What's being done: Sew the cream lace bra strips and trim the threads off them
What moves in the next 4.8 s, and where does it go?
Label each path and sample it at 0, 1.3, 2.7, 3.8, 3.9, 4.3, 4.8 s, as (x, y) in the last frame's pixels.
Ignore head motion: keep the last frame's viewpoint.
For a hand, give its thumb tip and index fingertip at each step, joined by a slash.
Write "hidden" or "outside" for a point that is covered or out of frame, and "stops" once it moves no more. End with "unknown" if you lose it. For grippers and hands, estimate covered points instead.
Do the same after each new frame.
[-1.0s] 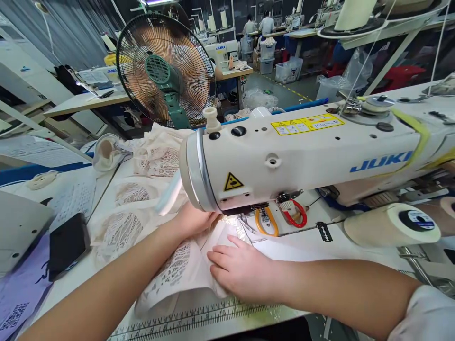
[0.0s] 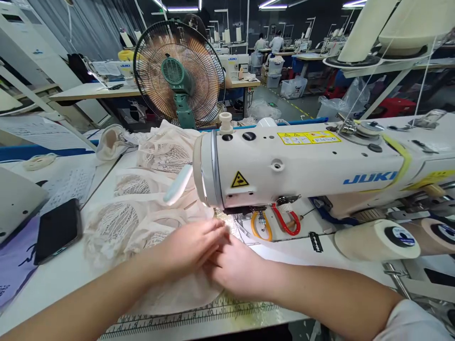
cream lace bra piece: (160, 248) (170, 233) (167, 244) (158, 228) (158, 228) (156, 219) (154, 214)
left hand: (219, 250)/(226, 237) (225, 238)/(227, 228) (228, 263)/(234, 244) (216, 241)/(230, 239) (216, 240)/(230, 239) (216, 236)/(231, 236) (220, 225)/(234, 223)

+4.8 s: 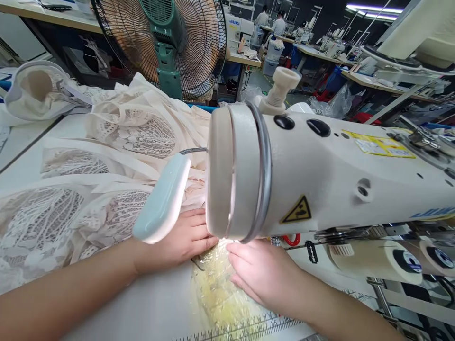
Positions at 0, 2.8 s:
cream lace bra piece: (114, 224) (150, 197)
red and orange handled scissors: (287, 240) (273, 254)
left hand: (217, 239)/(233, 234) (203, 203)/(205, 205)
right hand: (232, 276)/(237, 271) (276, 241)/(283, 241)

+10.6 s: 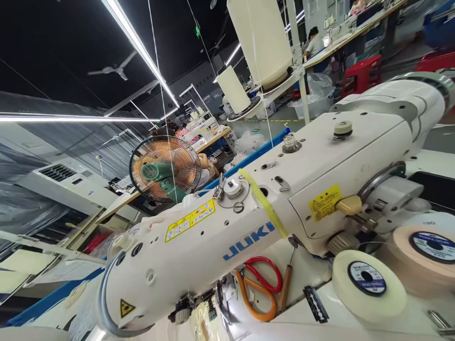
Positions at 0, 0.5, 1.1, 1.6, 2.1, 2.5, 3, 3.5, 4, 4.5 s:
red and orange handled scissors: (250, 284) (250, 284) (250, 284) (250, 284) (250, 284) (250, 284) (250, 284) (250, 284) outside hidden

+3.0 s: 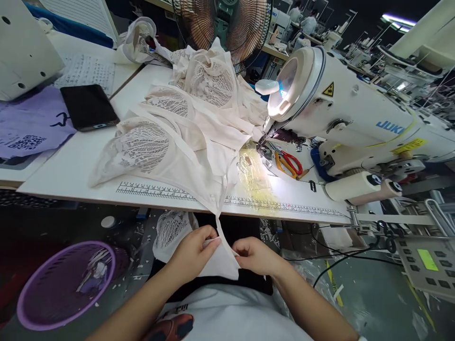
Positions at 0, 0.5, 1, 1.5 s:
cream lace bra piece: (213, 258) (194, 242) (186, 265) (184, 271)
red and orange handled scissors: (284, 161) (284, 161) (308, 179) (247, 253)
left hand: (220, 237)/(215, 247) (220, 234)/(219, 241) (210, 246)/(209, 254) (204, 252)/(203, 260)
right hand: (226, 262)/(234, 264) (289, 178)/(286, 179) (311, 192)/(312, 191) (246, 285)/(255, 256)

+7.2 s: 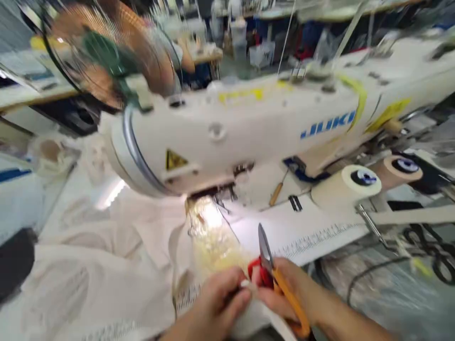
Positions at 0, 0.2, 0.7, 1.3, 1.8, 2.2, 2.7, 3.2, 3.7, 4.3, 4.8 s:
cream lace bra piece: (256, 313) outside outside outside outside outside outside outside outside outside outside
red and orange handled scissors: (274, 275) (282, 317) outside outside outside outside outside outside outside outside outside
right hand: (241, 299)/(257, 297) (255, 332)/(263, 332) outside outside outside outside outside outside outside outside outside

